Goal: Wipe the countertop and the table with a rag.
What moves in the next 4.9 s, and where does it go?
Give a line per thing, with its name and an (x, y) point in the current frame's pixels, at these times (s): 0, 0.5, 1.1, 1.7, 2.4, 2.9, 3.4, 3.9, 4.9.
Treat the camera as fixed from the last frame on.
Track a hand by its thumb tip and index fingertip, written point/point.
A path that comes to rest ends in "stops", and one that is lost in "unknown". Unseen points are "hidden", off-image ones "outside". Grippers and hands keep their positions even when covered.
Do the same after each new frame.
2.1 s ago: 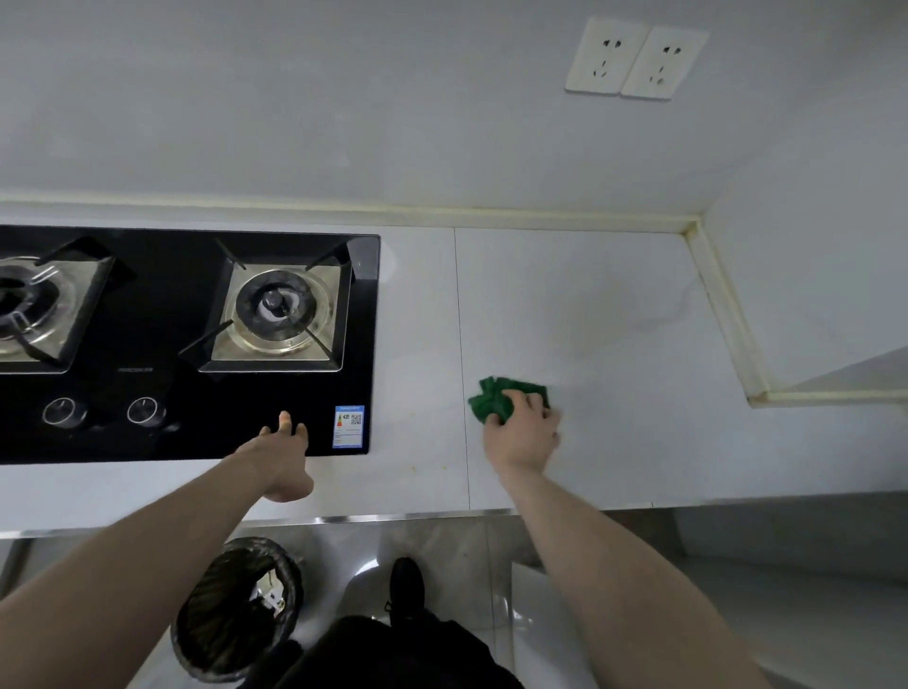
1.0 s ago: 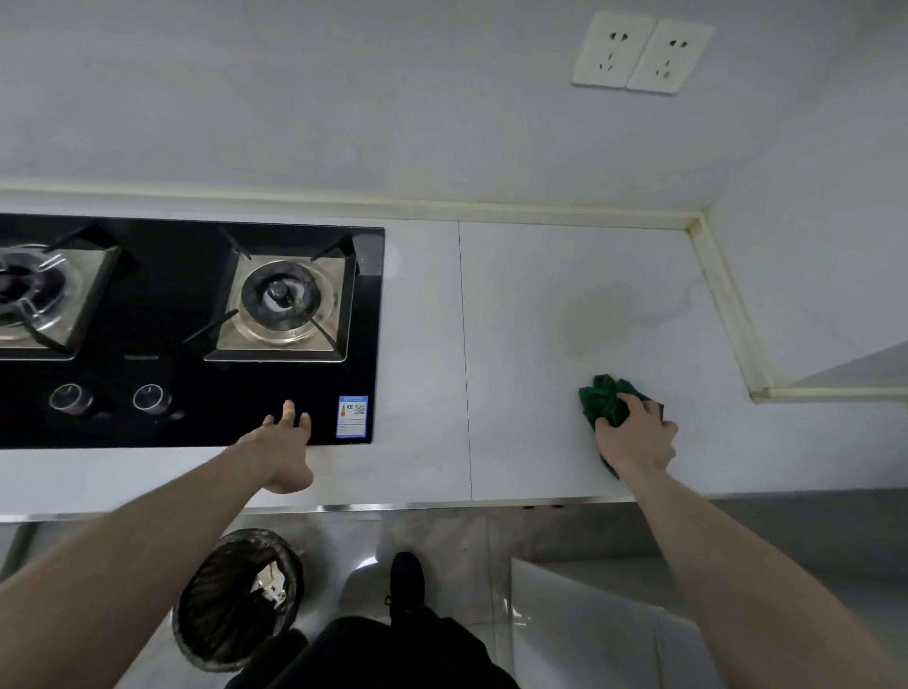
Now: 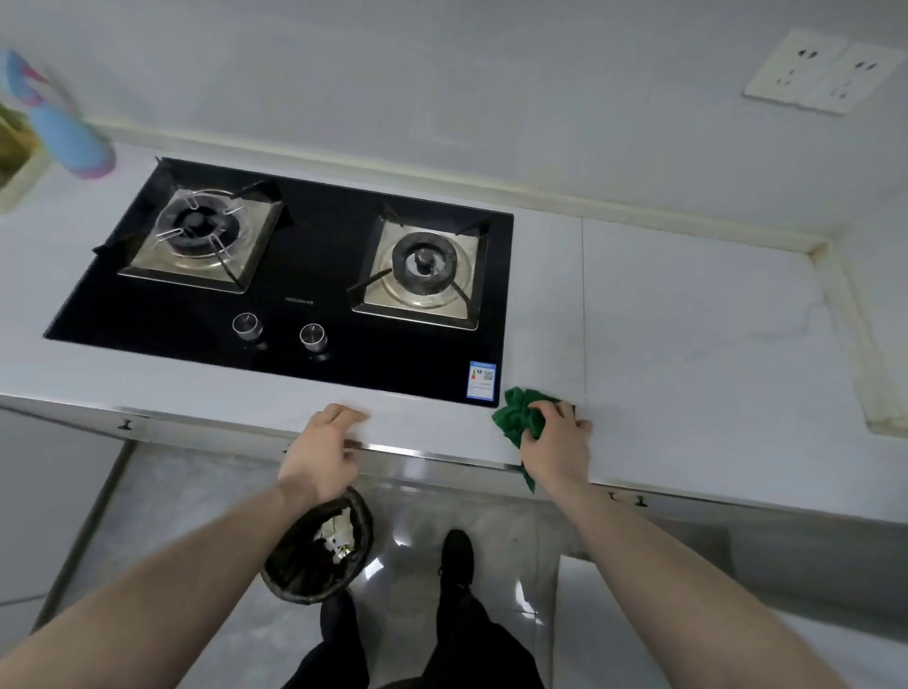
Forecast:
green rag: (528, 419) (426, 433) (248, 507) (457, 422) (568, 403) (659, 416) (663, 414) (813, 424) (618, 332)
left hand: (344, 457)/(366, 417) (219, 538)/(225, 516) (175, 552)/(184, 526) (297, 444)/(315, 410) (422, 434)/(439, 379) (427, 428)/(448, 375) (485, 405)/(499, 361) (495, 398)/(503, 356) (472, 397)/(481, 349)
right hand: (530, 431)/(534, 408) (424, 447)/(430, 421) (260, 515)/(253, 487) (467, 433)/(468, 402) (546, 426)/(548, 401) (644, 421)/(658, 411) (670, 431)/(670, 401) (807, 434)/(833, 414) (626, 343)/(621, 317)

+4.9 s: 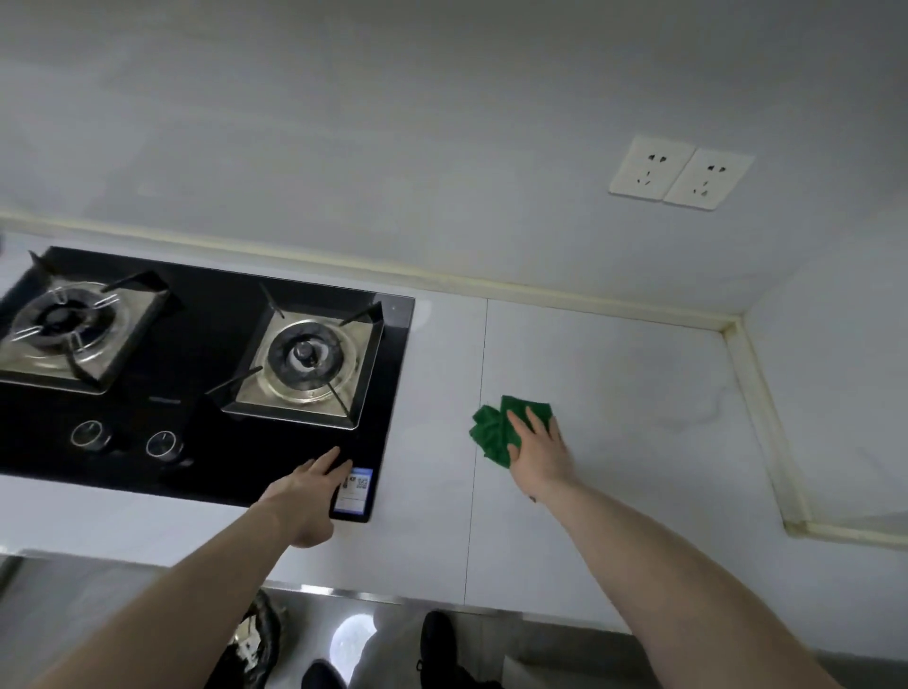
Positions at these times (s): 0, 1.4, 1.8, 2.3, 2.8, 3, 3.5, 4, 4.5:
green rag: (509, 428) (485, 375) (427, 350) (408, 476) (370, 523) (314, 496) (189, 497) (18, 535) outside
left hand: (324, 519)/(350, 455) (325, 508)/(353, 454) (324, 508)/(354, 454) (312, 532)/(346, 467) (93, 681)/(142, 584) outside/(60, 600) outside outside outside
right hand: (516, 441)/(514, 410) (492, 385)/(486, 357) (423, 361)/(422, 330) (414, 504)/(394, 463) (367, 557)/(368, 507) (319, 532)/(310, 485) (202, 521)/(174, 479) (16, 572)/(7, 514) outside

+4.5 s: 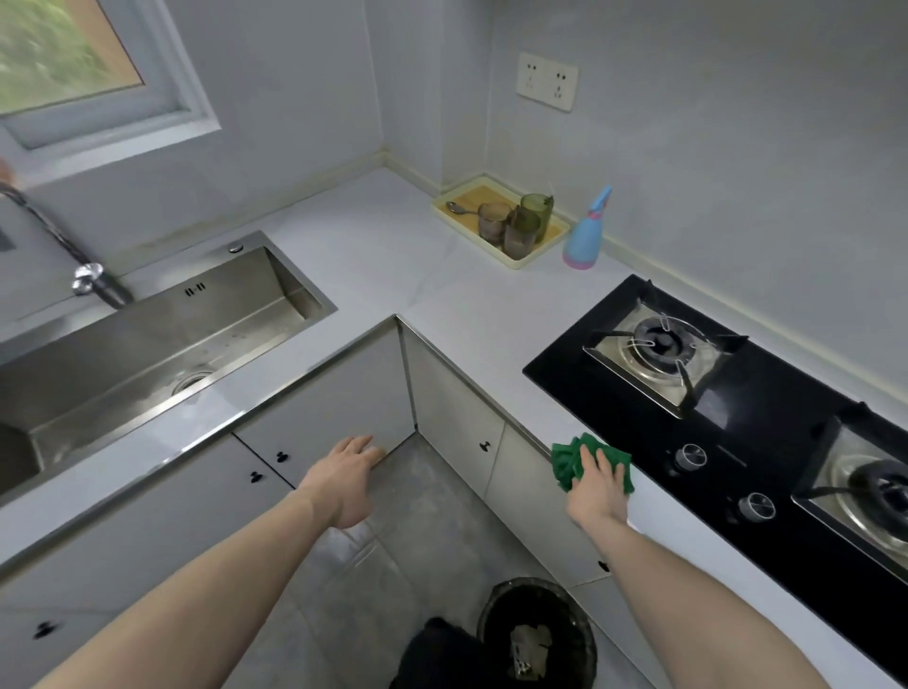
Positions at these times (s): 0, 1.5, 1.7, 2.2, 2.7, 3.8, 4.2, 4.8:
green rag: (589, 465) (327, 323) (264, 361) (112, 436) (125, 445) outside outside outside
left hand: (365, 493)/(383, 445) (235, 391)/(237, 366) (191, 426)/(200, 399) (56, 502)/(57, 461) (138, 456)/(134, 428) outside outside outside
right hand: (580, 482)/(586, 445) (335, 341)/(316, 311) (275, 380)/(252, 347) (114, 452)/(114, 423) (191, 390)/(185, 373) outside outside (18, 416)/(23, 394)

